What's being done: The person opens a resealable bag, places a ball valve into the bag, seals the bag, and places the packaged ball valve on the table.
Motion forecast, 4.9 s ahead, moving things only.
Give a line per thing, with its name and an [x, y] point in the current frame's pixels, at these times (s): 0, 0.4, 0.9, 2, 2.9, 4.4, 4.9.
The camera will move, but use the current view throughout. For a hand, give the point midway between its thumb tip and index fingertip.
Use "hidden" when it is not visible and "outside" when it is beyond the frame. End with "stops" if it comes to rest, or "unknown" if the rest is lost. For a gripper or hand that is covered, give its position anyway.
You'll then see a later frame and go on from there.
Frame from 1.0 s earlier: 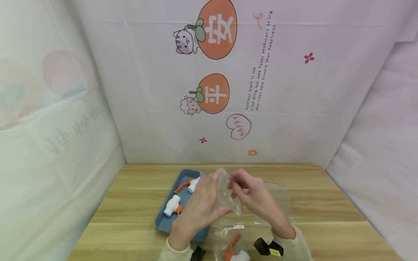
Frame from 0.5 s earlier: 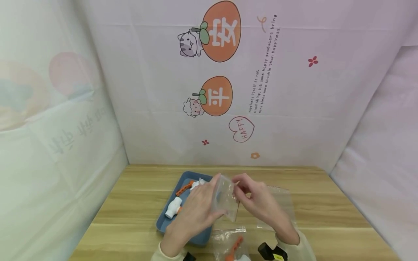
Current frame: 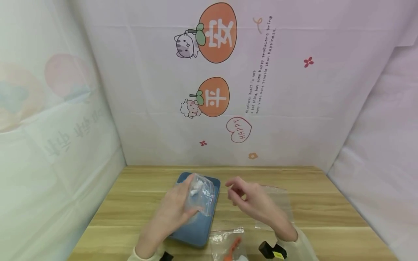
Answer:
clear resealable bag: [201, 196] [173, 184] [147, 178] [126, 182] [127, 184] [129, 186] [130, 186]
left hand: [203, 192] [174, 180] [149, 173] [127, 171] [127, 173] stops
right hand: [231, 191] [226, 189] [216, 189] [192, 189] [177, 192] [175, 209] [178, 212]

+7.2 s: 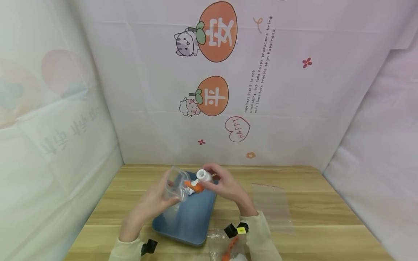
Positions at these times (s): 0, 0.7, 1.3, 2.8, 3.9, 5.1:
clear resealable bag: [176, 194] [186, 203] [190, 211] [194, 217] [191, 210] [197, 211]
white ball valve with orange handle: [201, 181] [200, 181] [195, 185] [193, 191] [186, 185] [191, 193]
left hand: [181, 183] [198, 193] [202, 194] [205, 194] [197, 185] [203, 184]
right hand: [204, 178] [204, 178] [200, 182] [197, 187] [201, 194] [212, 182]

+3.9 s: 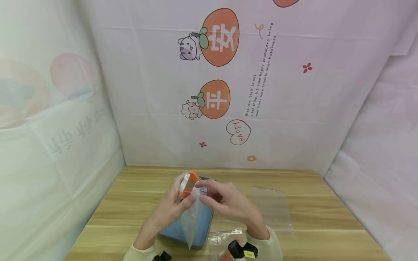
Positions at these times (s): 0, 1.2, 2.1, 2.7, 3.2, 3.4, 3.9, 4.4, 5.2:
clear resealable bag: [192, 210] [198, 211] [204, 205] [203, 202] [199, 202] [195, 204] [192, 207] [196, 215] [199, 220]
white ball valve with orange handle: [188, 185] [193, 193] [202, 217] [204, 217] [196, 217] [190, 220] [183, 222] [193, 229] [196, 232]
left hand: [199, 185] [204, 185] [194, 178] [190, 183] [182, 184] [178, 186] [184, 189] [196, 198] [202, 203]
right hand: [202, 195] [213, 183] [221, 180] [224, 180] [225, 180] [224, 182] [222, 184] [209, 198] [204, 203]

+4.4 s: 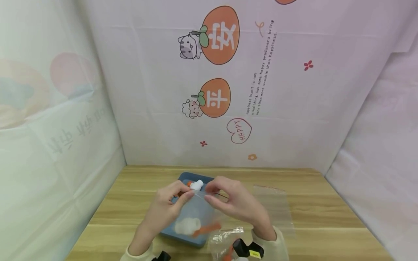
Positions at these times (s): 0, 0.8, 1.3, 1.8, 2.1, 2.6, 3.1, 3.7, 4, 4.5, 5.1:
clear resealable bag: [197, 214] [200, 219] [200, 219] [200, 218] [203, 219] [202, 219] [202, 219] [200, 221] stops
white ball valve with orange handle: [193, 228] [197, 231] [197, 233] [199, 230] [201, 231] [201, 231] [200, 233] [198, 236] [198, 233] [200, 235] [197, 237]
left hand: [197, 197] [203, 202] [203, 202] [202, 201] [204, 200] [203, 201] [203, 203] stops
right hand: [210, 196] [205, 201] [205, 202] [204, 201] [205, 201] [204, 201] [205, 203] stops

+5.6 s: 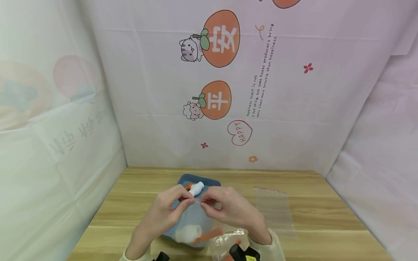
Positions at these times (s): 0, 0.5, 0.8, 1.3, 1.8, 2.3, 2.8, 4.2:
clear resealable bag: [197, 222] [196, 221] [195, 221] [193, 220] [193, 219] [191, 218] [189, 217] [189, 216]
white ball valve with orange handle: [194, 235] [193, 235] [191, 234] [189, 233] [188, 232] [186, 231] [184, 229] [183, 228]
left hand: [198, 204] [197, 203] [196, 202] [193, 201] [191, 199] [188, 197] [184, 196] [179, 193]

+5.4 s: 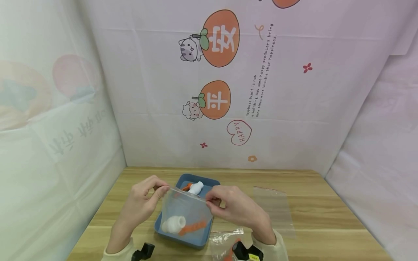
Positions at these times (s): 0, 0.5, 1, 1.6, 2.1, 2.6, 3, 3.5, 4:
clear resealable bag: [186, 215] [185, 213] [185, 213] [185, 213] [185, 213] [193, 212] [210, 219] [232, 231] [255, 237]
white ball valve with orange handle: [180, 225] [178, 225] [178, 226] [177, 226] [178, 225] [187, 226] [207, 229] [231, 243] [250, 248]
left hand: [173, 191] [170, 191] [169, 190] [167, 190] [167, 190] [174, 192] [189, 204] [211, 224] [237, 242]
right hand: [211, 205] [212, 205] [213, 205] [214, 205] [215, 204] [224, 200] [242, 201] [259, 207] [282, 214]

